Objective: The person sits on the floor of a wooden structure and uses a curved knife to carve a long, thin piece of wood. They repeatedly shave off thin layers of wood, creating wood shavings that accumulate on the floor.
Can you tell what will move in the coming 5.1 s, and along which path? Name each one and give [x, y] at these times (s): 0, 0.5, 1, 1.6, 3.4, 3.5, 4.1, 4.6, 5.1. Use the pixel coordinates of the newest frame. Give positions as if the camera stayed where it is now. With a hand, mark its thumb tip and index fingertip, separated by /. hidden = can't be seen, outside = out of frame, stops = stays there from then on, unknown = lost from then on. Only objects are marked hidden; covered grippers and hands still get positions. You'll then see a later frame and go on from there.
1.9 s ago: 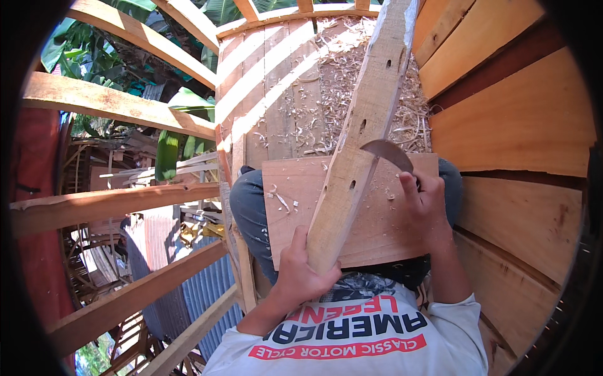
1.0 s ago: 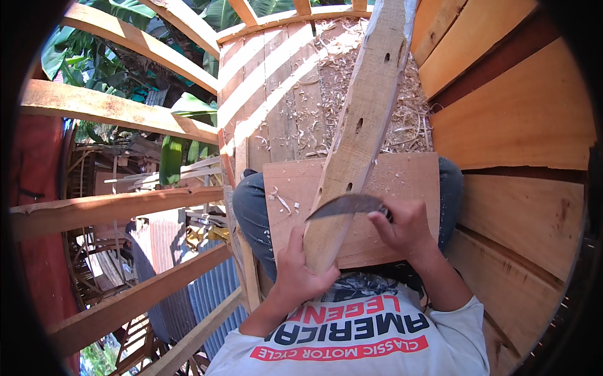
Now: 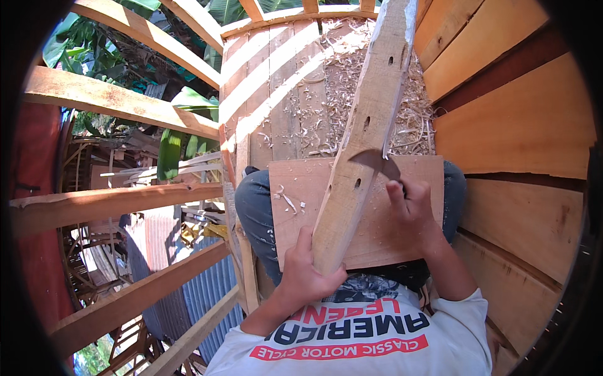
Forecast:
long wooden slat with holes: [367, 128] [364, 124] [358, 124] [361, 128] [379, 123] [382, 126] [365, 124] [366, 129] [363, 115]
curved knife: [384, 166] [346, 206] [375, 158] [356, 192] [411, 110] [402, 136] [392, 120] [374, 148] [430, 109]
left hand: [341, 263]/[323, 230] [338, 259]/[321, 227] [338, 262]/[320, 229] [337, 266]/[320, 234] [337, 263]/[322, 232] [337, 263]/[322, 233] [331, 266]/[317, 232] [333, 265]/[318, 232] [334, 259]/[320, 218]
right hand: [376, 196]/[388, 199] [368, 193]/[388, 195] [385, 165]/[400, 174] [380, 174]/[392, 178] [408, 141]/[412, 147] [404, 148]/[409, 152] [393, 147]/[401, 151] [395, 133]/[404, 141] [435, 125]/[430, 154]

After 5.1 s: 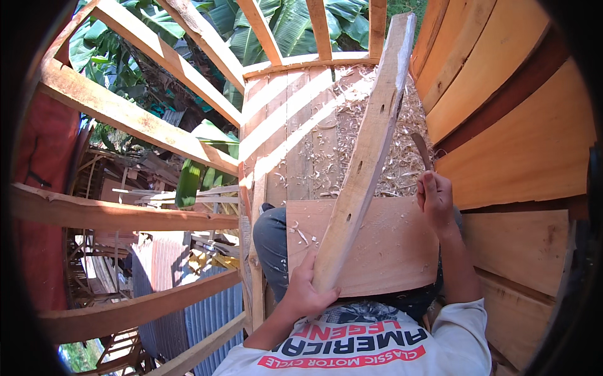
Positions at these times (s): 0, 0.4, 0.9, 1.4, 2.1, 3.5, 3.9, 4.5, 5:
long wooden slat with holes: [367, 163] [382, 157] [371, 165] [378, 208] [375, 206] [370, 201] stops
curved knife: [424, 155] [379, 220] [380, 229] [374, 257] [397, 224] [412, 179] [404, 179] [372, 240] [361, 244]
left hand: [338, 287]/[328, 251] [349, 276]/[328, 246] [343, 283]/[321, 254] [340, 307]/[325, 281] [339, 308]/[322, 283] [336, 305]/[321, 279] [333, 303]/[320, 277] [327, 304]/[326, 275] [324, 304]/[328, 287]
right hand: [428, 169]/[425, 194] [378, 229]/[392, 228] [381, 240]/[402, 241] [376, 265]/[402, 267] [398, 230]/[424, 235] [409, 195]/[435, 205] [406, 190]/[426, 202] [378, 248]/[399, 253] [365, 254]/[391, 257]

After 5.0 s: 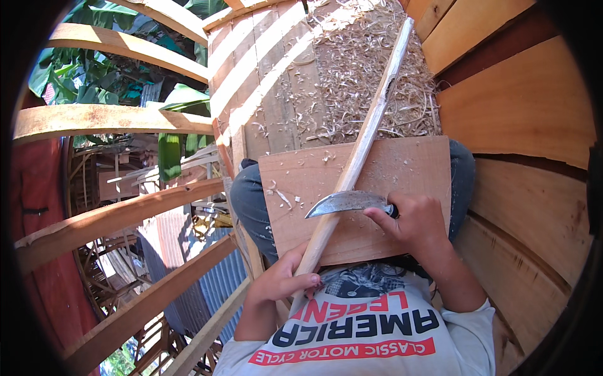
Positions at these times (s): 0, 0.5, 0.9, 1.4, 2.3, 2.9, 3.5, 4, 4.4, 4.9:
long wooden slat with holes: [364, 143] [363, 153] [363, 153] [358, 151] [342, 145] [350, 148] [354, 140] [355, 137] [353, 135] [349, 136]
curved knife: [358, 200] [399, 143] [375, 176] [372, 169] [345, 167] [353, 139] [350, 150] [369, 122] [379, 88] [361, 108]
left hand: [319, 279]/[324, 253] [324, 291]/[328, 268] [317, 292]/[322, 258] [316, 288]/[323, 252] [316, 280]/[318, 255] [317, 276]/[326, 250] [319, 273]/[327, 251] [324, 273]/[330, 254] [321, 271]/[325, 258] [316, 265]/[325, 250]
right hand: [364, 214]/[395, 213] [399, 154]/[423, 162] [381, 186]/[406, 194] [376, 181]/[412, 182] [366, 164]/[396, 169] [372, 138]/[400, 146] [375, 136]/[405, 140] [383, 128]/[412, 137] [382, 115]/[414, 125] [378, 105]/[408, 118]

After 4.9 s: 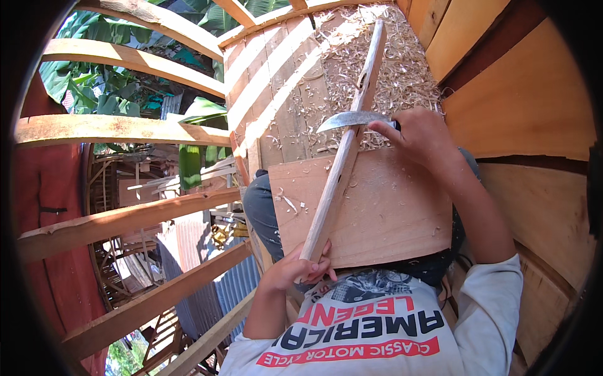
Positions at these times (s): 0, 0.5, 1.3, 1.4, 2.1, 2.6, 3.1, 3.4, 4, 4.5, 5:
long wooden slat with holes: [351, 144] [351, 145] [357, 140] [354, 143] [352, 138] [352, 140] [352, 148] [354, 155] [366, 163] [377, 160] [373, 160]
curved knife: [363, 118] [358, 116] [367, 98] [370, 96] [382, 178] [345, 210] [354, 187] [379, 154] [373, 166] [376, 198] [365, 218]
left hand: [317, 265]/[327, 251] [315, 265]/[328, 249] [315, 266]/[329, 251] [313, 264]/[330, 250] [331, 263]/[350, 235] [336, 262]/[353, 239] [336, 270]/[354, 246] [343, 278]/[357, 258] [345, 299]/[358, 278] [339, 287]/[338, 269] [344, 283]/[342, 261]
right hand: [377, 113]/[410, 125] [373, 106]/[407, 118] [380, 101]/[416, 117] [381, 102]/[416, 118] [383, 195]/[402, 198] [349, 221]/[383, 217] [365, 185]/[401, 182] [382, 168]/[415, 175] [380, 182]/[414, 183] [376, 209]/[406, 214] [370, 222]/[406, 217]

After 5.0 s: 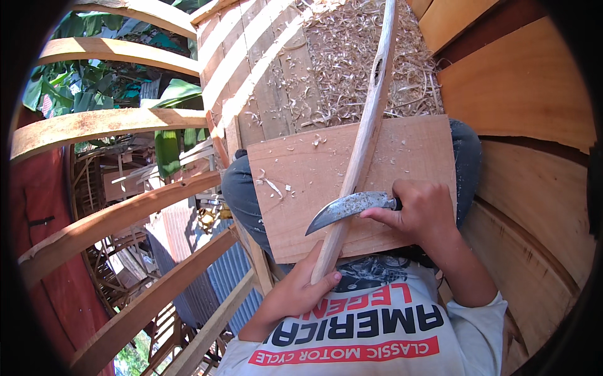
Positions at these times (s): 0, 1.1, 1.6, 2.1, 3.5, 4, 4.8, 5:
long wooden slat with holes: [367, 136] [391, 132] [386, 132] [388, 136] [376, 131] [372, 125] [363, 122] [365, 122]
curved knife: [360, 202] [390, 196] [381, 194] [427, 147] [386, 175] [408, 97] [399, 85] [370, 135]
left hand: [341, 276]/[337, 250] [342, 255]/[324, 227] [340, 255]/[331, 227] [342, 257]/[328, 230] [347, 257]/[327, 227] [344, 255]/[327, 228] [338, 252]/[323, 225] [335, 252]/[321, 226]
right hand: [366, 208]/[405, 199] [393, 209]/[415, 205] [385, 200]/[419, 200] [428, 163]/[451, 178] [390, 185]/[424, 187] [413, 112]/[437, 126] [403, 103]/[430, 121] [382, 145]/[412, 143]

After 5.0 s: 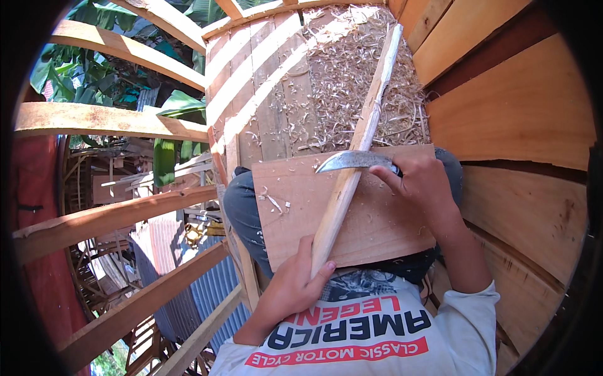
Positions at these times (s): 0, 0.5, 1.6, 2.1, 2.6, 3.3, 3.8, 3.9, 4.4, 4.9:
long wooden slat with holes: [359, 149] [358, 151] [360, 151] [365, 152] [344, 150] [348, 146] [353, 141] [356, 142] [354, 149] [351, 154]
curved knife: [363, 160] [382, 115] [372, 124] [391, 117] [373, 148] [350, 168] [392, 101] [394, 103] [376, 119] [380, 191]
left hand: [328, 263]/[315, 241] [329, 259]/[319, 238] [332, 253]/[321, 231] [332, 257]/[322, 234] [321, 258]/[329, 254] [334, 255]/[332, 256] [332, 264]/[332, 254] [331, 264]/[331, 252] [332, 263]/[332, 245] [330, 254]/[335, 233]
right hand: [373, 169]/[400, 168] [387, 134]/[412, 146] [391, 112]/[410, 126] [403, 121]/[418, 134] [382, 160]/[398, 162] [357, 181]/[389, 182] [397, 113]/[420, 132] [398, 116]/[419, 135] [381, 129]/[409, 144] [368, 212]/[386, 212]

